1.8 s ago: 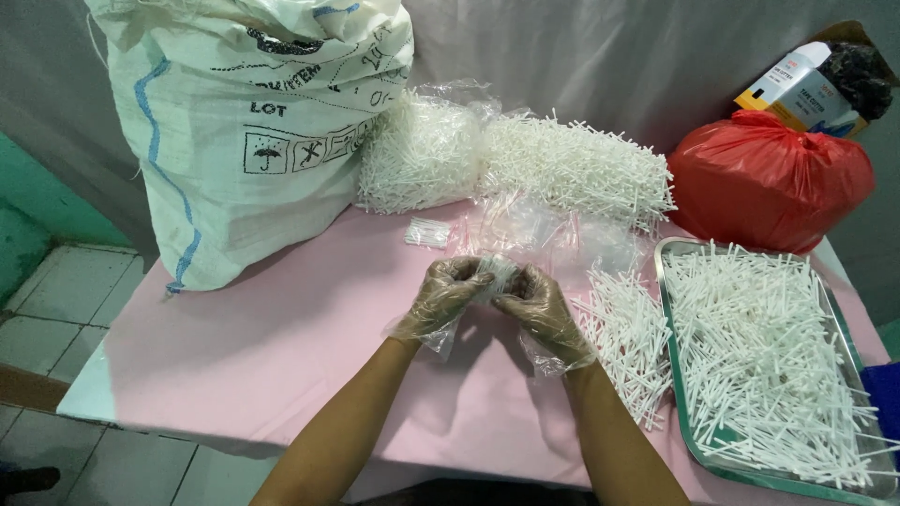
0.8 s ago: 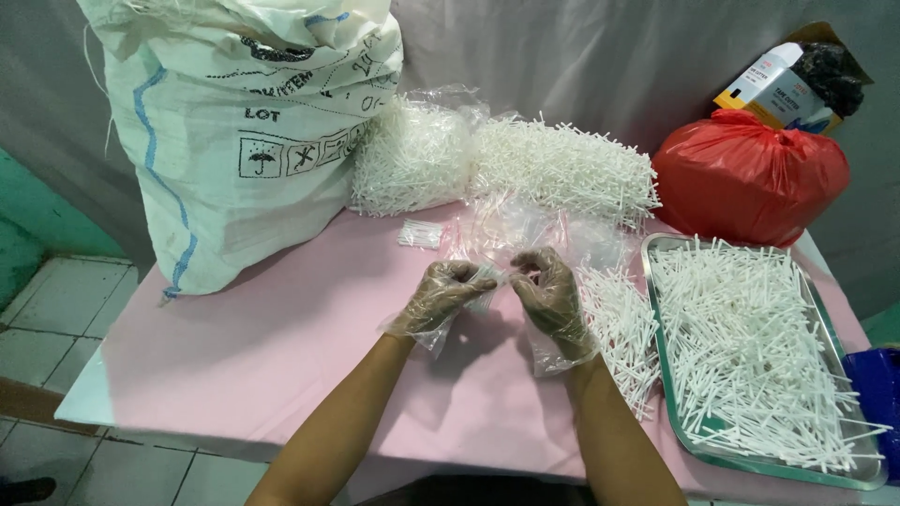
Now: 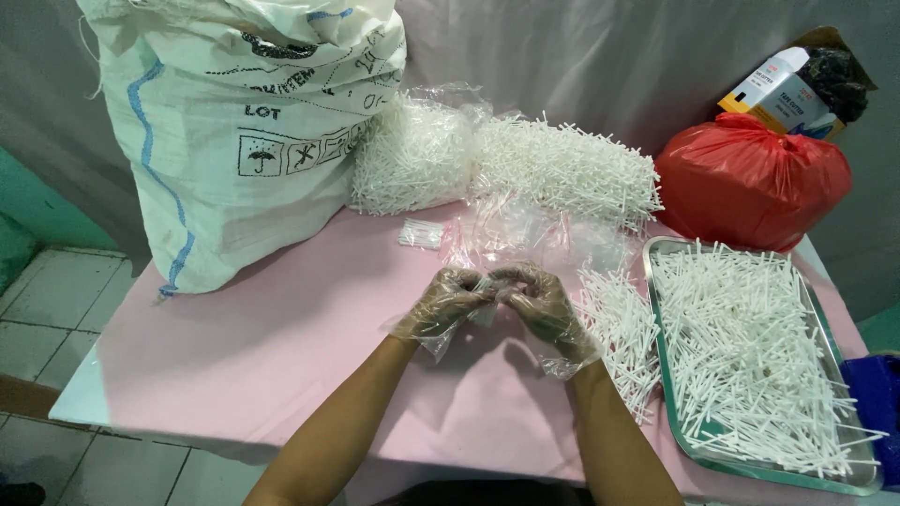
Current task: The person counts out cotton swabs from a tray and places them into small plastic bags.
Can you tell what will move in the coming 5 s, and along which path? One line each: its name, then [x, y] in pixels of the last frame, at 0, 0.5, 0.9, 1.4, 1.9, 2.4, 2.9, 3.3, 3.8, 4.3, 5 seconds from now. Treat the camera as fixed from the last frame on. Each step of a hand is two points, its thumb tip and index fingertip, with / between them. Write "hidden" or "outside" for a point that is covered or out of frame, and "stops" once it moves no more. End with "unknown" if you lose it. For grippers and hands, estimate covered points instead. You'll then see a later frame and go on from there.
small clear bag of cotton swabs: [488, 292] [487, 292] [486, 289] [488, 288] [485, 292] [486, 280] [492, 289] [502, 276] [502, 271] [499, 293] [517, 280]
left hand: [498, 297]/[482, 298] [496, 298]/[487, 286] [497, 294]/[489, 284] [501, 299]/[496, 290] [495, 295]/[492, 288] [489, 290]/[489, 285] [493, 295]/[491, 286] [501, 283]/[500, 284] [492, 290]/[489, 291] [428, 295]/[421, 294] [506, 298]/[508, 288]
right hand: [519, 292]/[512, 290] [506, 282]/[501, 283] [511, 289]/[510, 293] [497, 279]/[497, 282] [489, 277]/[492, 279] [489, 275]/[494, 257] [507, 280]/[506, 272] [524, 258]/[524, 260] [514, 262]/[512, 265] [525, 276]/[537, 250] [525, 275]/[536, 242]

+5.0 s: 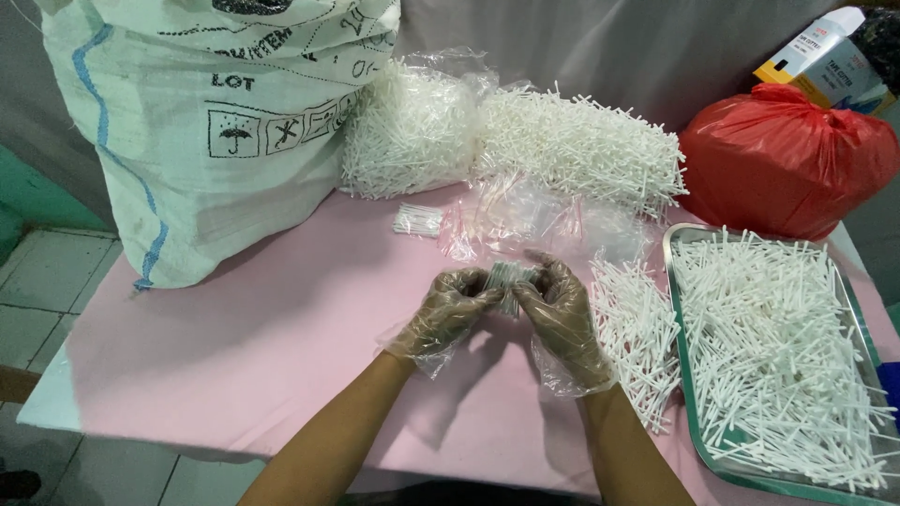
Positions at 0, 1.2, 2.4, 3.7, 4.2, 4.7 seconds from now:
small clear bag of cotton swabs: [508, 285] [503, 295] [472, 273] [414, 246] stops
left hand: [497, 302]/[500, 290] [502, 302]/[506, 289] [460, 265]/[449, 251] [440, 291]/[465, 283] [560, 298]/[555, 322] [575, 323]/[568, 309]
right hand: [518, 278]/[531, 241] [518, 281]/[529, 249] [487, 285]/[489, 288] [584, 273]/[595, 279] [648, 319]/[662, 332] [649, 319]/[667, 323]

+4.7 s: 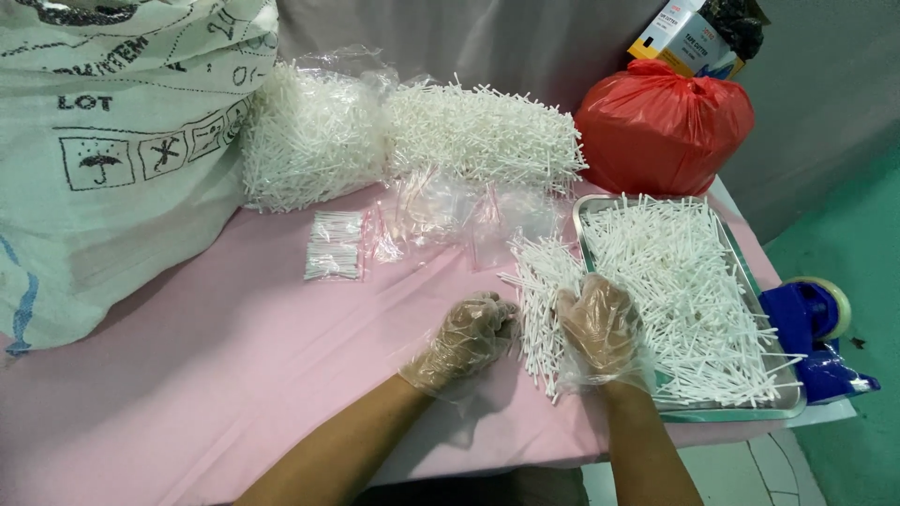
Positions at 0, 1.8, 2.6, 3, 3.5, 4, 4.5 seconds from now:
small bunch of white cotton swabs: hidden [495, 262] [469, 264] [484, 268] [483, 286] [474, 278] [463, 268]
left hand: [507, 309]/[499, 297] [520, 269]/[525, 255] [423, 286]/[475, 255] [430, 253]/[481, 252] [458, 245]/[484, 267] [472, 306]/[479, 272] [473, 290]/[453, 256]
right hand: [569, 296]/[585, 296] [496, 282]/[495, 271] [484, 300]/[480, 297] [513, 261]/[514, 249] [479, 286]/[468, 268] [494, 324]/[481, 318] [464, 283]/[448, 298]

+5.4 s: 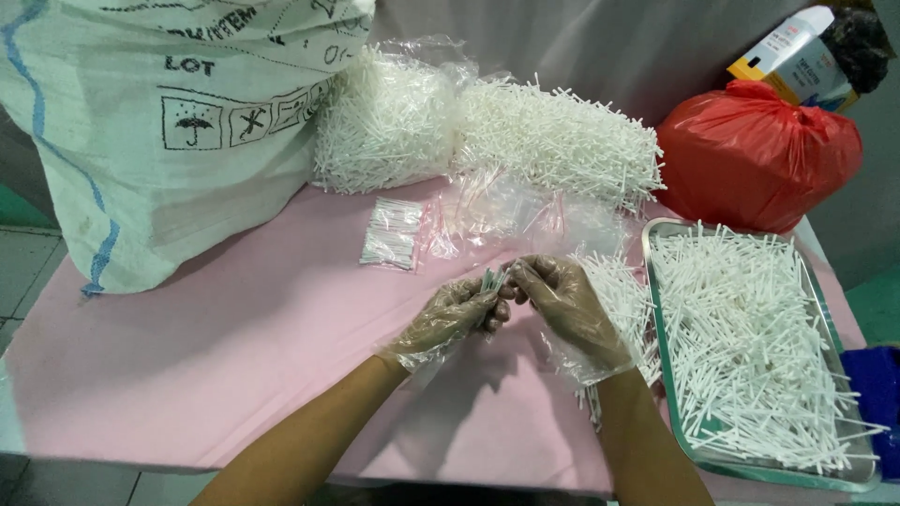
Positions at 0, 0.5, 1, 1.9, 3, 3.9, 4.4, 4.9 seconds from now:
small bunch of white cotton swabs: [492, 284] [486, 284] [471, 277] [490, 284] [499, 289] [506, 328] [472, 269] [483, 287]
left hand: [498, 302]/[507, 306] [491, 301]/[499, 303] [478, 269]/[480, 266] [480, 289]/[490, 294] [509, 281]/[517, 280] [480, 326]/[490, 310] [486, 272]/[480, 301] [490, 294]/[488, 316]
right hand: [512, 268]/[505, 276] [535, 261]/[533, 267] [480, 300]/[485, 296] [529, 270]/[522, 258] [516, 272]/[511, 269] [541, 355]/[530, 337] [493, 344]/[502, 356] [509, 324]/[518, 328]

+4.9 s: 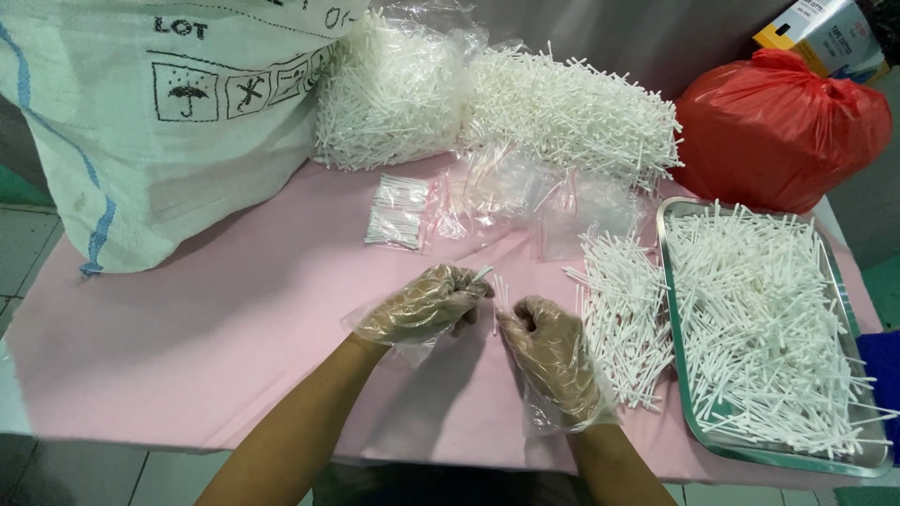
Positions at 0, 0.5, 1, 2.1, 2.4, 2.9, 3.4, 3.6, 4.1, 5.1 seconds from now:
small bunch of white cotton swabs: [477, 278] [488, 292] [483, 280] [464, 271] [465, 270] [482, 281] [478, 298] [472, 274] [484, 257] [493, 261]
left hand: [484, 286]/[482, 308] [500, 296]/[511, 316] [493, 286]/[502, 306] [482, 282]/[486, 307] [479, 277]/[485, 301] [484, 291]/[480, 308] [477, 307]/[473, 323] [480, 288]/[483, 288] [507, 259]/[503, 253] [490, 275]/[503, 271]
right hand: [504, 316]/[513, 320] [524, 300]/[535, 306] [532, 278]/[530, 284] [502, 337]/[515, 336] [512, 332]/[520, 328] [501, 269]/[486, 247] [500, 307]/[500, 305] [500, 291]/[497, 291] [489, 268]/[490, 285] [491, 296]/[481, 296]

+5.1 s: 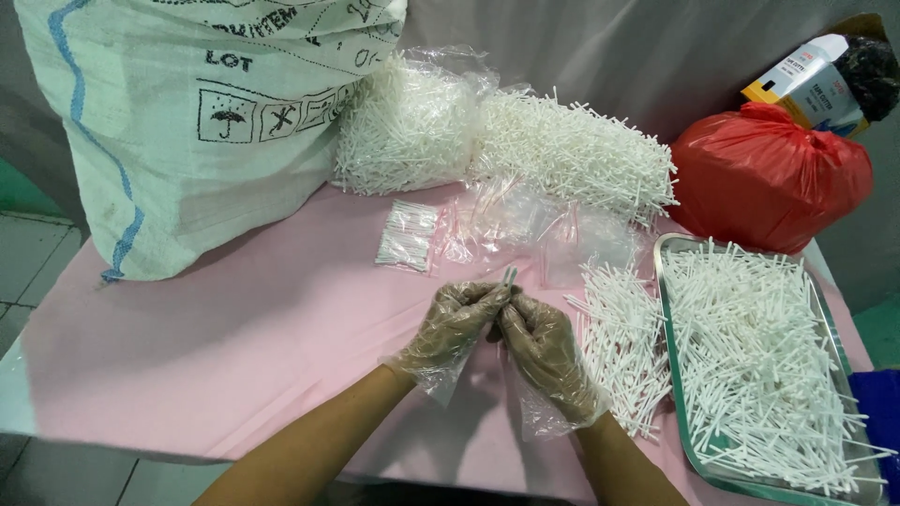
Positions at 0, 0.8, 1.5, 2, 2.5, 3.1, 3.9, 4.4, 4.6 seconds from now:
small bunch of white cotton swabs: [506, 282] [516, 301] [492, 281] [491, 278] [493, 281] [493, 280] [499, 320] [503, 331] [502, 332]
left hand: [504, 295]/[515, 292] [484, 330]/[487, 332] [457, 285]/[484, 287] [494, 282]/[503, 296] [494, 284]/[501, 296] [493, 284]/[502, 298] [503, 331]/[490, 332] [503, 351]/[481, 313] [508, 362]/[486, 310]
right hand: [503, 315]/[493, 315] [526, 289]/[525, 282] [503, 299]/[508, 304] [564, 297]/[579, 293] [588, 301]/[598, 301] [602, 297]/[601, 298] [515, 324]/[517, 333] [517, 333]/[513, 329] [515, 331]/[512, 331]

